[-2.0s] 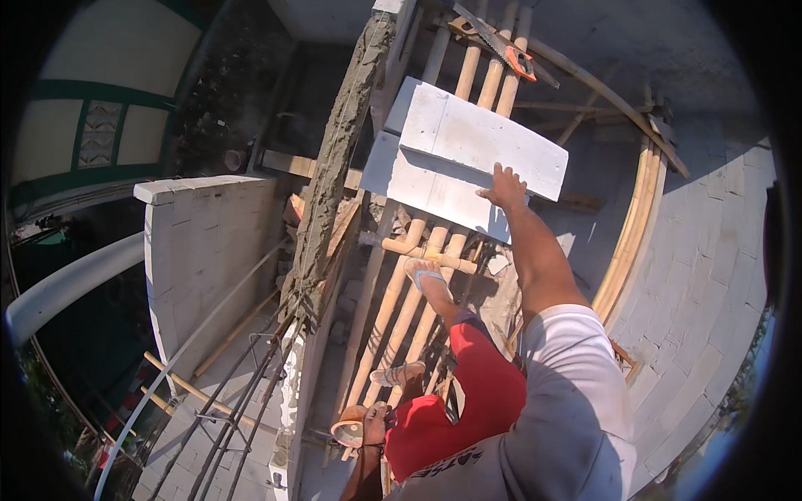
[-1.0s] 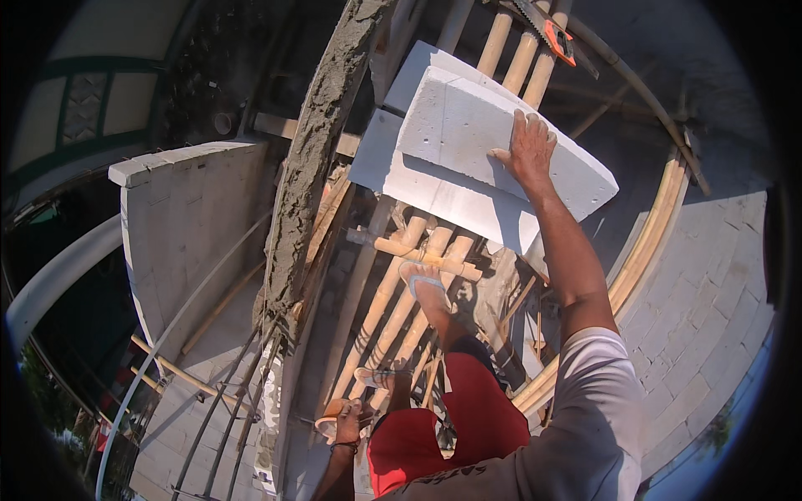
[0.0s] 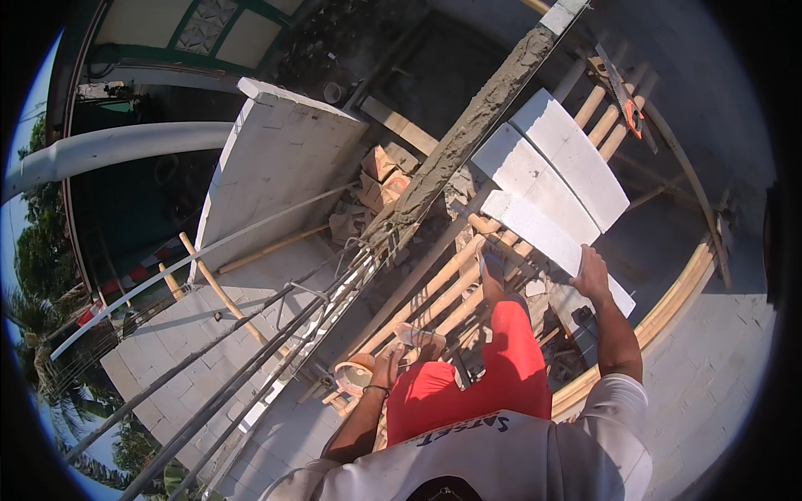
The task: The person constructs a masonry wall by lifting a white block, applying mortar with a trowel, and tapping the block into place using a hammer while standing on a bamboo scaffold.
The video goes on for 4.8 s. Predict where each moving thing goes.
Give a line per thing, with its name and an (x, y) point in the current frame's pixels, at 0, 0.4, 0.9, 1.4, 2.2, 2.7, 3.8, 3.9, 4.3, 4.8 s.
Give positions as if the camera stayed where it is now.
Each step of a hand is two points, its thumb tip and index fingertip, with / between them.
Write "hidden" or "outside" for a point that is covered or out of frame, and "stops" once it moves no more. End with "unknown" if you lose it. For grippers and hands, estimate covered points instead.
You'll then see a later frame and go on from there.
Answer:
white concrete block: (558, 247) (522, 346) (318, 441) (231, 413) (257, 355) (273, 346) (298, 335) (299, 334) stops
left hand: (400, 346)/(405, 350) (355, 365)/(358, 360) (319, 424)/(324, 421) (397, 447)/(408, 442) (444, 465)/(451, 462) (455, 457)/(467, 448) (470, 457)/(483, 447) stops
right hand: (574, 281)/(584, 247) (542, 367)/(549, 331) (375, 459)/(329, 422) (250, 422)/(203, 397) (271, 359)/(238, 337) (284, 348)/(252, 329) (311, 336)/(279, 321) (312, 335)/(280, 321) (318, 333)/(285, 319) unknown

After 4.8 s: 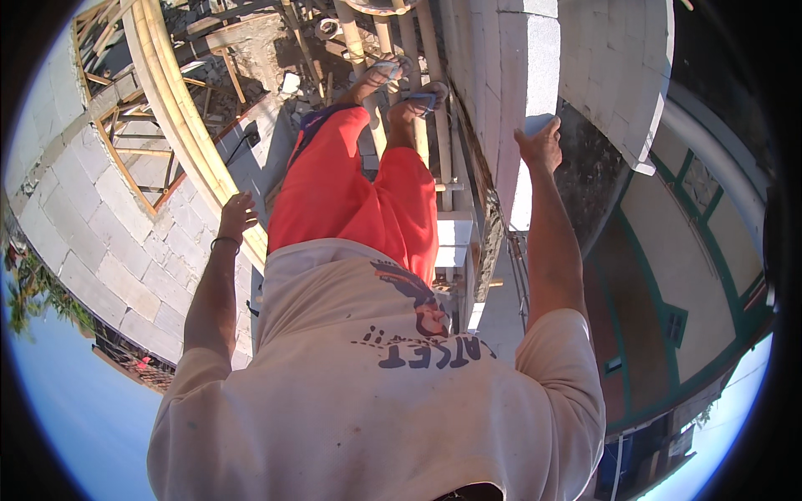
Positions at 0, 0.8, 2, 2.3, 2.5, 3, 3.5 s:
white concrete block: (530, 114) (532, 113) (522, 138) (522, 128) (523, 118) (526, 117) (513, 125)
left hand: (249, 193)/(249, 193) (249, 178)/(249, 178) (534, 31)/(518, 13) (536, 31)/(523, 16) (520, 32)/(512, 17) (502, 13)/(553, 22) outside/(555, 18)

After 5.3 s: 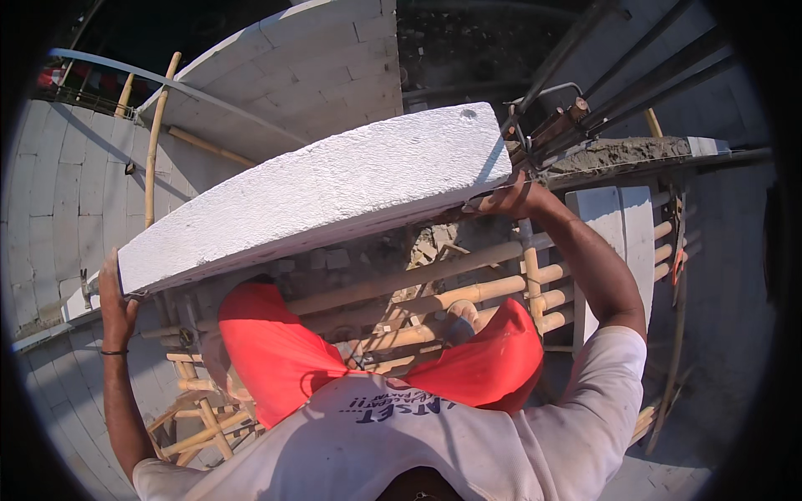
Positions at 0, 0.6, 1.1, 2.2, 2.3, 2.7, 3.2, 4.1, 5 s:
white concrete block: (326, 198) (323, 198) (299, 201) (280, 203) (280, 203) (242, 218) (188, 250) (186, 253) (198, 239)
claw hammer with green handle: (89, 288) (89, 288) (89, 288) (89, 288) (89, 288) (89, 288) (89, 288) (53, 241) (141, 274)
left hand: (129, 296)/(114, 253) (127, 299)/(113, 255) (130, 300)/(112, 253) (140, 294)/(121, 247) (142, 291)/(122, 245) (143, 288)/(124, 244) (151, 276)/(131, 243) (154, 280)/(130, 247) (147, 284)/(127, 245)
right hand: (487, 179)/(470, 167) (478, 183)/(462, 188) (493, 183)/(477, 164) (496, 196)/(497, 184) (506, 193)/(507, 180) (537, 253)/(518, 222) (82, 266)/(84, 258) (60, 231)/(89, 218) (192, 288)/(158, 259)

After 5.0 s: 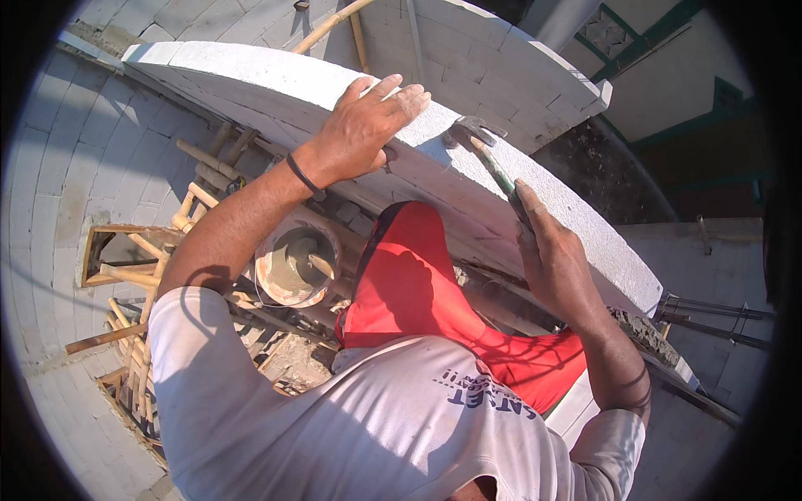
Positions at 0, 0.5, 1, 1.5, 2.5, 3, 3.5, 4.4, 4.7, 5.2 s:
white concrete block: (533, 200) (530, 206) (513, 204) (508, 216) (519, 222) (519, 218) (529, 218) (497, 219) stops
claw hammer with green handle: (496, 173) (516, 181) (644, 249) (589, 265) (628, 316) (625, 291) (598, 270) (584, 294) (606, 333) (571, 428)
left hand: (372, 140)/(427, 101) (368, 139)/(423, 101) (369, 138)/(426, 96) (355, 139)/(409, 95) (519, 195)/(519, 149) (516, 199)/(506, 155) (525, 198)/(515, 153) (494, 187)/(496, 141) (476, 185)/(477, 144) (579, 313)/(582, 283)
right hand: (525, 234)/(520, 185) (548, 241)/(551, 193) (604, 300)/(632, 269) (570, 318)/(600, 287) (611, 354)/(640, 338) (612, 336)/(632, 311) (591, 319)/(605, 288) (579, 335)/(592, 324) (603, 360)/(614, 355) (554, 453)/(558, 452)

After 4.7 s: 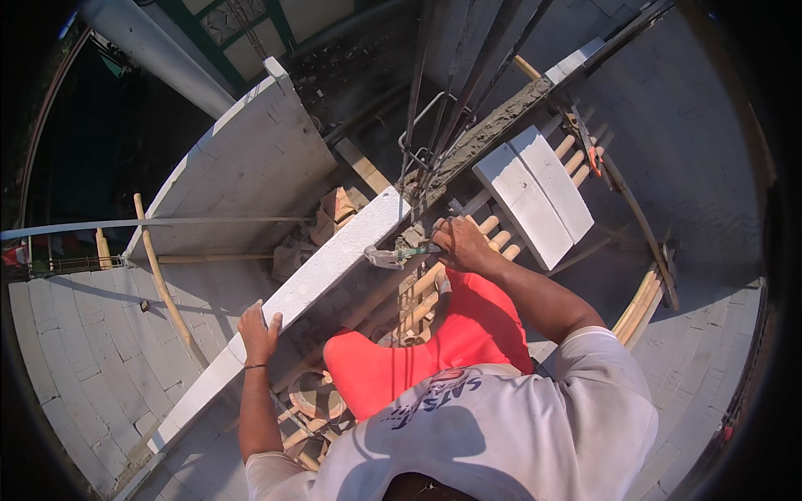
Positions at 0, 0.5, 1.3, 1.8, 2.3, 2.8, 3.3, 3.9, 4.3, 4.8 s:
claw hammer with green handle: (407, 253) (504, 275) (549, 356) (544, 376) (544, 335) (563, 300) (560, 290) (567, 310) (557, 321) (541, 345)
left hand: (279, 317)/(258, 302) (366, 291)/(353, 271) (451, 205)/(431, 183) (459, 215)/(441, 189) (405, 300)/(408, 282) unknown
right hand: (438, 252)/(438, 240) (524, 295)/(529, 288) (548, 369)/(553, 371) (542, 392)/(547, 394) (541, 360)/(550, 361) (561, 326)/(565, 325) (558, 316)/(565, 315) (564, 335)/(571, 338) (552, 346)/(560, 348) (534, 366)/(545, 364)

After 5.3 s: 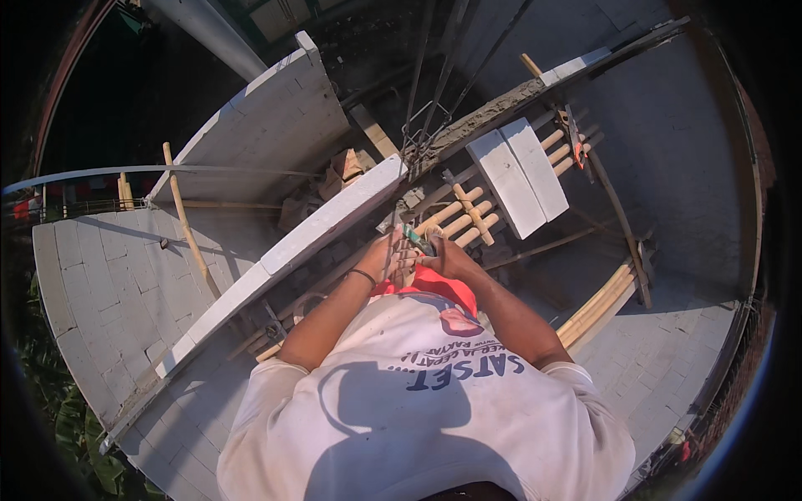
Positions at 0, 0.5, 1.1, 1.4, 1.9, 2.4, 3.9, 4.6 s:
claw hammer with green handle: (415, 239) (354, 198) (357, 202) (349, 208) (347, 202) (347, 202) (360, 200) (440, 243)
mortar bucket with trowel: (316, 316) (316, 316) (316, 316) (316, 316) (316, 316) (316, 316) (327, 320) (339, 296)
left hand: (402, 231)/(408, 239) (355, 208)/(350, 201) (355, 203)/(357, 197) (367, 213)/(361, 200) (344, 305)/(343, 315) (381, 341)/(387, 344) (333, 340)/(343, 339) (317, 311)/(319, 308)
right hand: (425, 261)/(430, 244) (485, 261)/(492, 268) (532, 323)/(535, 328) (529, 308)/(529, 314) (516, 282)/(521, 287) (491, 198)/(500, 200) (365, 208)/(349, 200) (433, 251)/(440, 243)

